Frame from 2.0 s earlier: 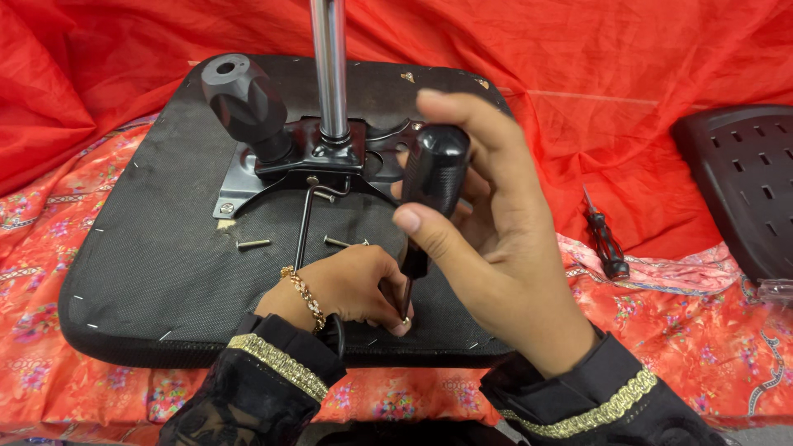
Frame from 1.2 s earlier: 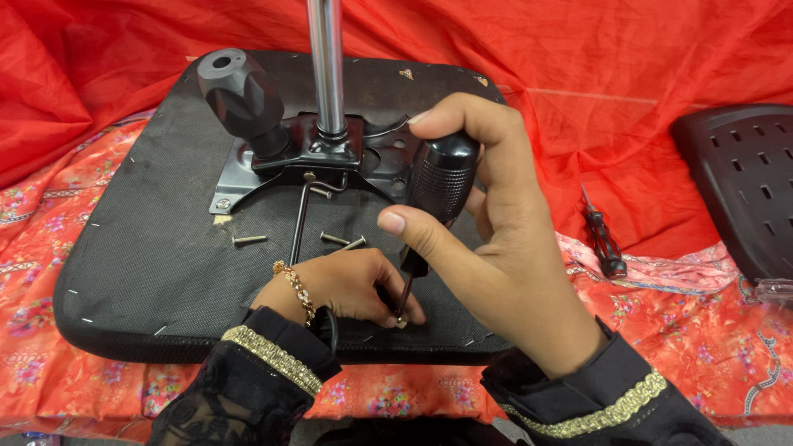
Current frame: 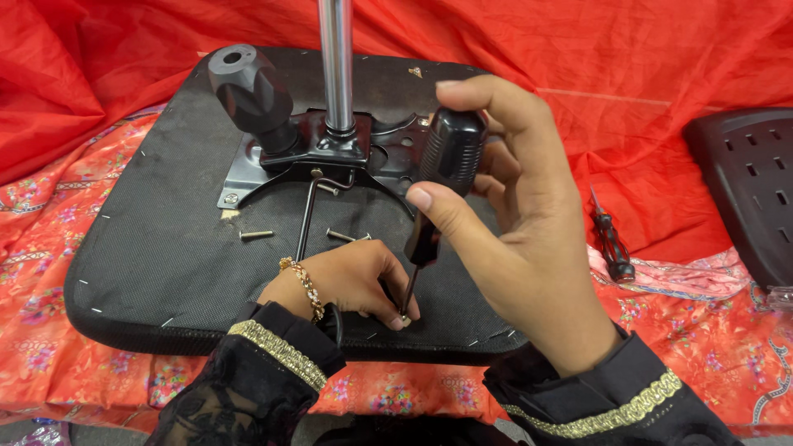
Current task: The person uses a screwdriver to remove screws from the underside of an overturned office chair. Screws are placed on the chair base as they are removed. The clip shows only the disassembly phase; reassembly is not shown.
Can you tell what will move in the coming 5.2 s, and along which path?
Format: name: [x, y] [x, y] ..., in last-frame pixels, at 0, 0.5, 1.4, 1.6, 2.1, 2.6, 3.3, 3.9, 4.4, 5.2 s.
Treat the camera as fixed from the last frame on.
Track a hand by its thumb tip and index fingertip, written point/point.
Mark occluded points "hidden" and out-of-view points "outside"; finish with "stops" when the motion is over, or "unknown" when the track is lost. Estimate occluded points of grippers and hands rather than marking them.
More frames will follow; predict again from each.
large black-handled screwdriver: [439, 192] [440, 189] [441, 192] [445, 200] [445, 197] [436, 193] [435, 193] [442, 195] [459, 195] [486, 205]
left hand: [395, 329]/[411, 316] [397, 327]/[416, 318] [399, 328]/[402, 315] [398, 332]/[414, 314] [397, 333]/[407, 316] [397, 330]/[403, 313] [445, 239]/[463, 204] [474, 260]/[473, 210] [463, 258]/[454, 220] [458, 275]/[466, 210]
right hand: [412, 197]/[454, 96] [424, 200]/[460, 98] [421, 198]/[455, 101] [416, 208]/[457, 112] [428, 204]/[455, 84] [431, 198]/[454, 90] [424, 189]/[431, 94] [406, 199]/[419, 127] [428, 195]/[455, 108] [476, 196]/[512, 116]

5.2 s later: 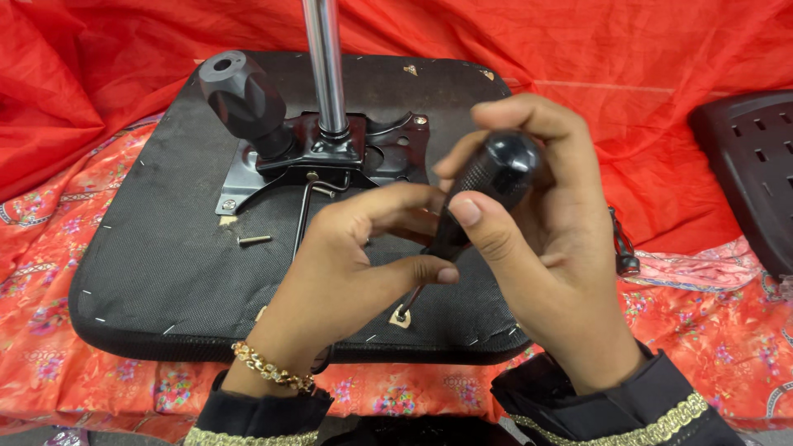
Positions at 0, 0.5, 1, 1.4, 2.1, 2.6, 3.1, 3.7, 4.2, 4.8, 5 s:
large black-handled screwdriver: [471, 204] [467, 219] [444, 221] [447, 213] [444, 200] [428, 201] [389, 206] [403, 207] [414, 207] [461, 212] [446, 208]
left hand: [447, 275]/[454, 210] [447, 282]/[458, 238] [441, 278]/[426, 230] [440, 272]/[433, 206] [442, 266]/[433, 211] [439, 261]/[438, 216] [402, 259]/[417, 212] [405, 263]/[427, 220] [436, 270]/[427, 220] [381, 324]/[410, 317] [391, 327]/[406, 319]
right hand: [456, 197]/[490, 114] [458, 216]/[458, 172] [383, 241]/[421, 162] [405, 215]/[443, 139] [422, 219]/[426, 152] [398, 234]/[412, 178] [393, 237]/[382, 184] [401, 236]/[399, 179] [398, 242]/[405, 189] [427, 255]/[452, 180] [431, 262]/[436, 170]

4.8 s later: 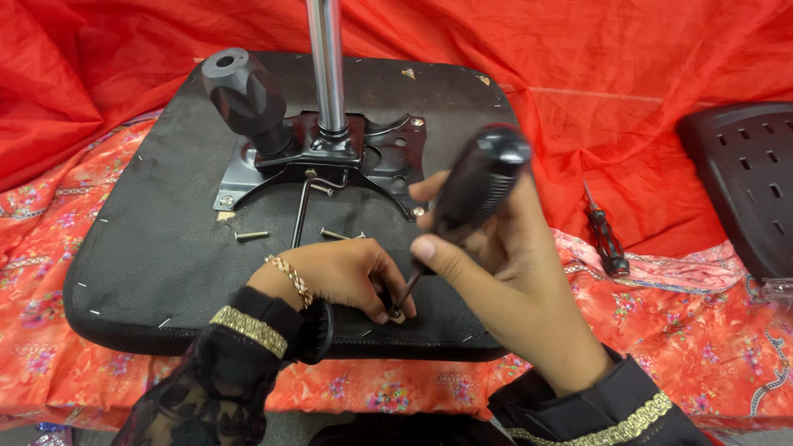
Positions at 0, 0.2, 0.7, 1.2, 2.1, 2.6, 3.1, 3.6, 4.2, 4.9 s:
large black-handled screwdriver: [461, 208] [447, 203] [426, 205] [418, 208] [434, 206] [434, 207] [437, 207] [416, 214] [421, 214] [443, 208]
left hand: [379, 321]/[409, 314] [389, 323]/[404, 316] [394, 325]/[384, 308] [392, 327]/[402, 311] [399, 330]/[399, 311] [390, 325]/[405, 313] [389, 331]/[412, 318] [392, 337]/[401, 310] [396, 336]/[400, 315] [396, 329]/[416, 315]
right hand: [427, 249]/[453, 177] [431, 256]/[437, 167] [410, 255]/[419, 197] [392, 259]/[401, 201] [387, 237]/[394, 198] [398, 248]/[406, 177] [421, 237]/[441, 146] [403, 250]/[421, 166] [399, 249]/[408, 163] [390, 237]/[455, 145]

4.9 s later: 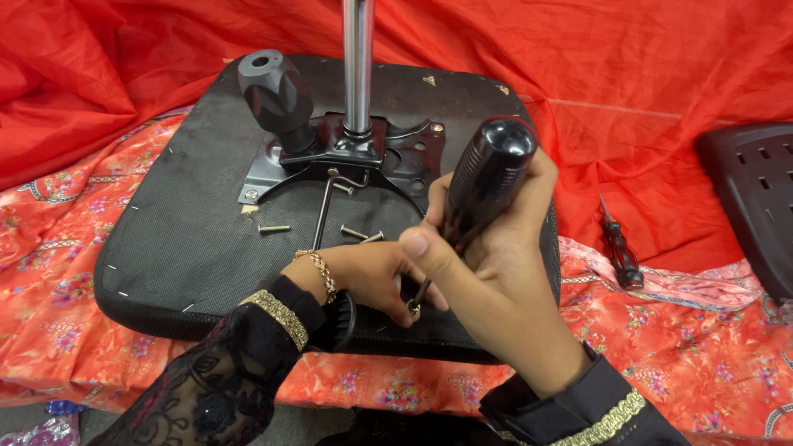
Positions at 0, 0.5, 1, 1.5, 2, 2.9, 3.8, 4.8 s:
large black-handled screwdriver: [472, 204] [458, 202] [445, 201] [442, 191] [437, 193] [478, 190] [458, 194] [459, 194]
silver screw with black spacer: [414, 308] [414, 314] [417, 313] [418, 310] [415, 314] [419, 306] [423, 300] [421, 290]
left hand: [410, 326]/[431, 314] [411, 331]/[416, 314] [413, 329]/[433, 317] [416, 330]/[410, 304] [414, 334]/[432, 313] [418, 326]/[423, 317] [418, 305]/[423, 284] [463, 232]/[472, 134]
right hand: [419, 231]/[487, 145] [432, 221]/[454, 138] [429, 217]/[437, 169] [438, 203]/[442, 141] [413, 207]/[442, 151] [428, 214]/[483, 132] [423, 217]/[454, 159] [438, 265]/[431, 222]

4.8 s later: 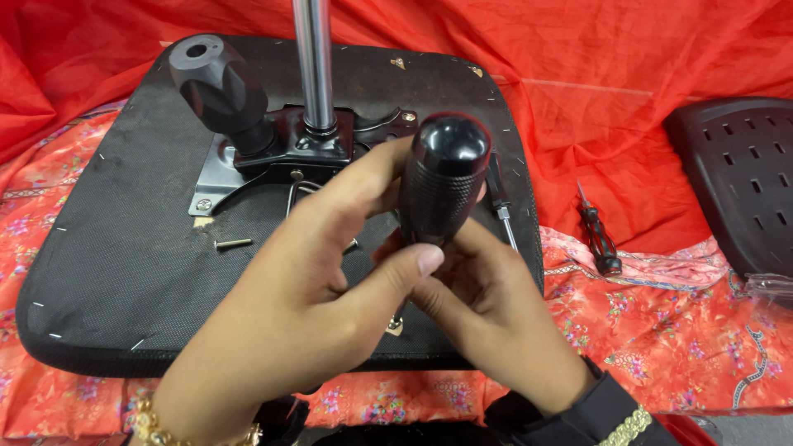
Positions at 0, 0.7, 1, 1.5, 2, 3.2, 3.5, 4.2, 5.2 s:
large black-handled screwdriver: [432, 208] [460, 226] [454, 236] [462, 204] [513, 184] [614, 197] [621, 212] [627, 215] [587, 236]
silver screw with black spacer: [394, 323] [392, 326] [392, 327] [391, 328] [393, 325] hidden hidden [347, 255] [347, 255]
left hand: [441, 262]/[446, 142] [472, 285]/[460, 181] [438, 290]/[435, 205] [368, 337]/[399, 324] [388, 334]/[398, 331] [363, 239]/[363, 206] [425, 240]/[430, 219] [480, 299]/[480, 284] [492, 333]/[493, 320]
right hand: [412, 284]/[401, 235] [406, 314]/[397, 274] [418, 318]/[427, 309] [412, 296]/[404, 287] [448, 272]/[439, 251] [524, 260]/[522, 241] [539, 270]/[536, 255] [559, 275]/[551, 265] [533, 295]/[526, 289]

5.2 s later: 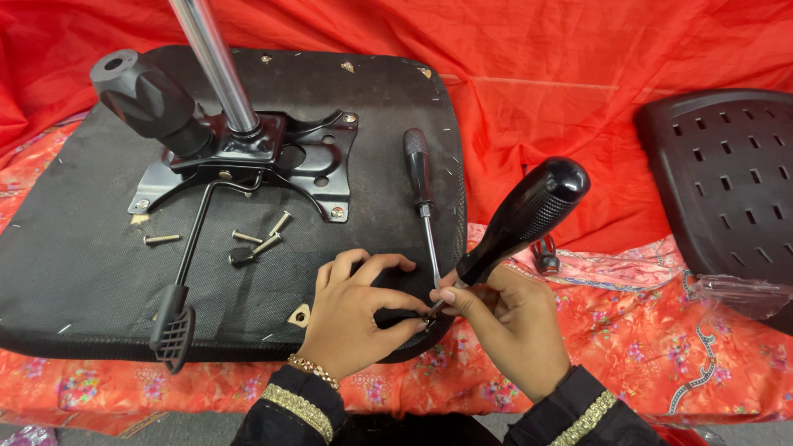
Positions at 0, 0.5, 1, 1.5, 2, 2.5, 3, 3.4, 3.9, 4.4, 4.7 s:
large black-handled screwdriver: [506, 233] [498, 243] [491, 240] [485, 256] [484, 263] [488, 254] [482, 249] [502, 270] [468, 268] [462, 243] [416, 243]
left hand: [416, 328]/[420, 316] [416, 327]/[413, 312] [398, 303]/[417, 241] [448, 292]/[454, 232] [473, 311]/[470, 253] [451, 282]/[481, 231] [485, 288]/[488, 216] [439, 267]/[437, 214] [418, 332]/[418, 313] stops
right hand: [453, 291]/[448, 285] [441, 296]/[438, 288] [438, 299]/[428, 289] [436, 320]/[433, 315] [442, 324]/[434, 291] [445, 311]/[441, 261] [453, 312]/[450, 258] [433, 309]/[438, 262] [409, 299]/[423, 272] [415, 282]/[423, 276] [414, 290]/[415, 242]

